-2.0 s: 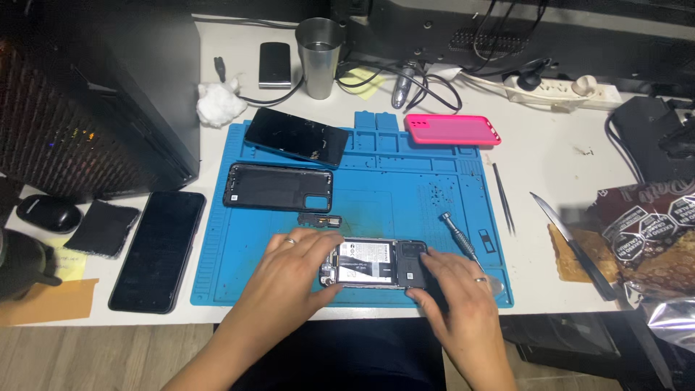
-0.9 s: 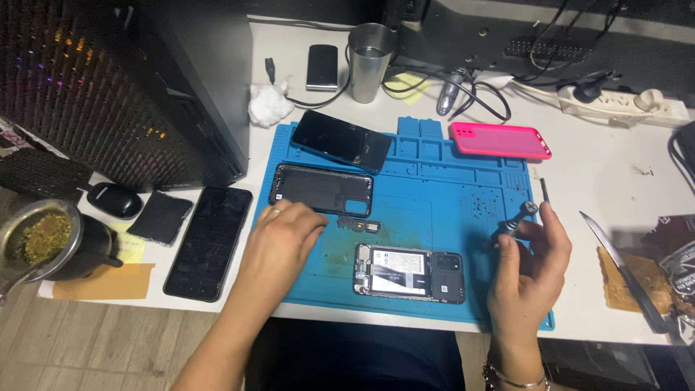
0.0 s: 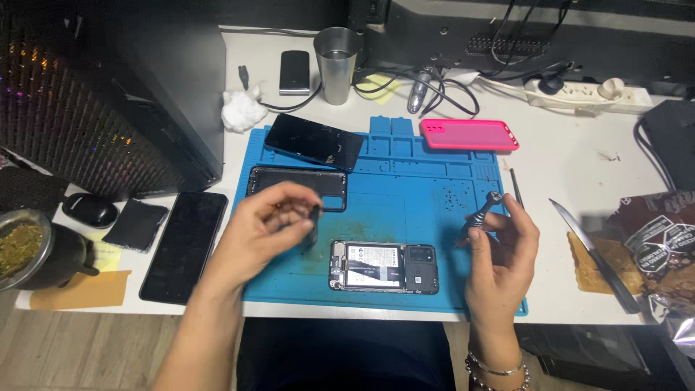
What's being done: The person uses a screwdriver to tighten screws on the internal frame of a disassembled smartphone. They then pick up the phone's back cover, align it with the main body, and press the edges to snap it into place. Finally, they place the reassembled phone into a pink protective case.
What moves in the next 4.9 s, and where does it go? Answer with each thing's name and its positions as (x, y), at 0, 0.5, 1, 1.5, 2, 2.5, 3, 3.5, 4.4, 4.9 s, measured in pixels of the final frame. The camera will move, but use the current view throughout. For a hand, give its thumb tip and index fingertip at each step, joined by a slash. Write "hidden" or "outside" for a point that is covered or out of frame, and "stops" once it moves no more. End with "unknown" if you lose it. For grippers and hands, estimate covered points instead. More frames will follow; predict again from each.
small black phone speaker cover: (313, 225) (313, 245) (325, 251) (335, 261) (285, 275) (335, 265) stops
left hand: (310, 226)/(319, 205) (306, 232)/(320, 215) (322, 240)/(330, 225) (332, 254)/(335, 233) (284, 258)/(294, 244) (333, 255)/(340, 244) (330, 256)/(339, 240) (330, 260)/(340, 238) (346, 288)/(346, 244) (344, 284)/(344, 248)

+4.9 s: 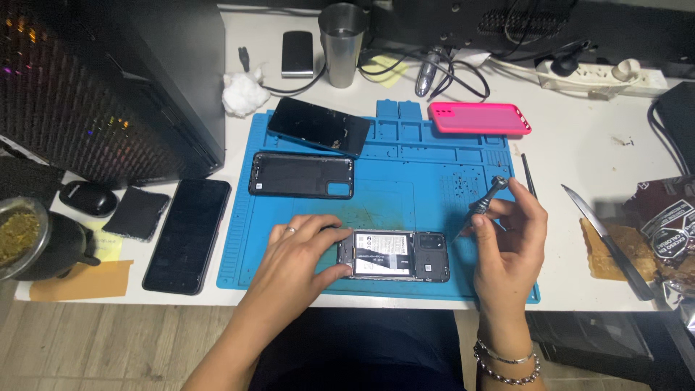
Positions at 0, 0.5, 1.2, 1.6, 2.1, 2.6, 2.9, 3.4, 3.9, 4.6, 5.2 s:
left hand: (351, 272)/(351, 235) (274, 217)/(274, 198) (351, 277)/(354, 234) (389, 220)/(390, 220) (406, 208)/(408, 211) (329, 217)/(332, 217) (332, 226)/(335, 226) (333, 243)/(334, 243) (336, 246)/(336, 244) stops

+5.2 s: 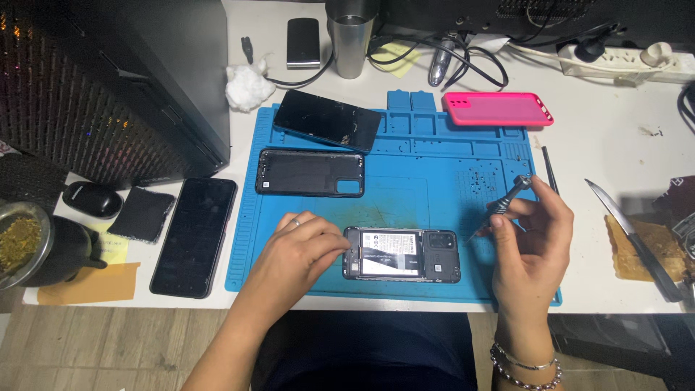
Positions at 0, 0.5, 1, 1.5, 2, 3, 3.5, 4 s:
precision screwdriver: (500, 206) (500, 206) (434, 208) (369, 209) (367, 212) (352, 220) (349, 220) (358, 219)
left hand: (345, 253)/(349, 248) (346, 257)/(346, 251) (340, 257)/(343, 254) (341, 267)/(342, 261) (341, 266)/(341, 260) (340, 267)/(340, 261) (340, 268)/(340, 260) (332, 256)/(332, 252)
right hand: (498, 216)/(535, 184) (499, 216)/(534, 183) (433, 224)/(463, 176) (367, 225)/(381, 183) (365, 230)/(378, 188) (343, 238)/(358, 202) (350, 236)/(350, 200) (354, 238)/(376, 199)

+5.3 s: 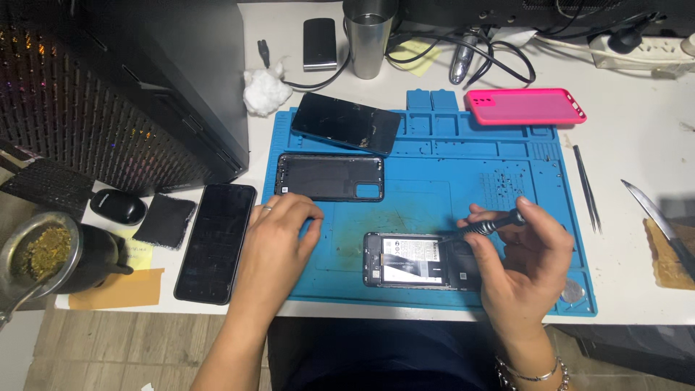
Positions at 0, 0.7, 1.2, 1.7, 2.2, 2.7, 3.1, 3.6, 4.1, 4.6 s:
precision screwdriver: (481, 227) (486, 230) (488, 232) (488, 233) (491, 233) (491, 233) (490, 233) (469, 230) (407, 224) (407, 225)
left hand: (318, 224)/(319, 222) (322, 218)/(323, 215) (378, 251)/(381, 253) (384, 249)/(382, 250) (382, 253)/(384, 248) (378, 259)/(384, 252) (376, 262)/(382, 256) (371, 269)/(372, 266) (369, 271)/(374, 266) (367, 273)/(374, 264)
right hand: (471, 236)/(522, 209) (475, 239)/(524, 212) (477, 240)/(528, 213) (475, 243)/(527, 214) (478, 241)/(528, 214) (477, 243)/(529, 214) (476, 244)/(528, 215) (457, 241)/(502, 206) (398, 238)/(425, 198) (398, 237)/(426, 200)

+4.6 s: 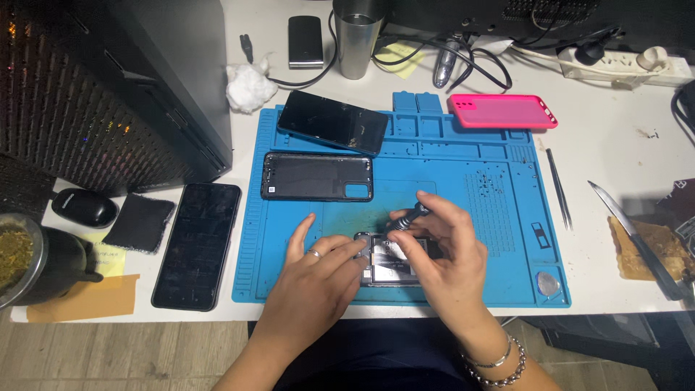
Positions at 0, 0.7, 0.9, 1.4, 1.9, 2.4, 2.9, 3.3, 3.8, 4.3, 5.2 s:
precision screwdriver: (401, 224) (393, 222) (397, 224) (393, 226) (393, 229) (384, 240) (392, 232) (393, 231) (425, 229) (425, 231) (399, 228)
right hand: (391, 236)/(420, 199) (388, 239)/(404, 196) (397, 236)/(409, 201) (391, 239)/(407, 204) (388, 242)/(405, 208) (375, 255)/(398, 229) (388, 246)/(404, 211) (394, 244)/(403, 210) (417, 236)/(457, 208) (414, 241)/(452, 210) (387, 241)/(418, 205)

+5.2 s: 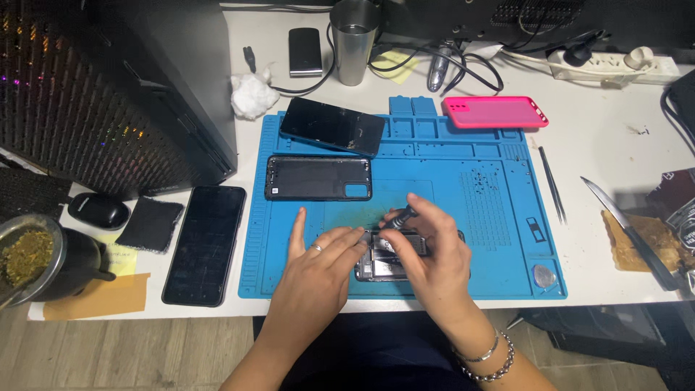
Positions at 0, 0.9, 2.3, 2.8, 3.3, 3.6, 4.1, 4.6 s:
precision screwdriver: (395, 222) (386, 227) (422, 223) (490, 220) (485, 225) stops
left hand: (347, 260)/(365, 248) (344, 262)/(366, 247) (350, 267)/(369, 252) (298, 246)/(299, 232) (309, 223)/(311, 221) (313, 224)/(308, 234) (331, 246)/(333, 248) (360, 273)/(363, 276)
right hand: (384, 234)/(413, 199) (369, 239)/(393, 210) (413, 230)/(449, 203) (485, 221)/(527, 198) (475, 230)/(517, 205) stops

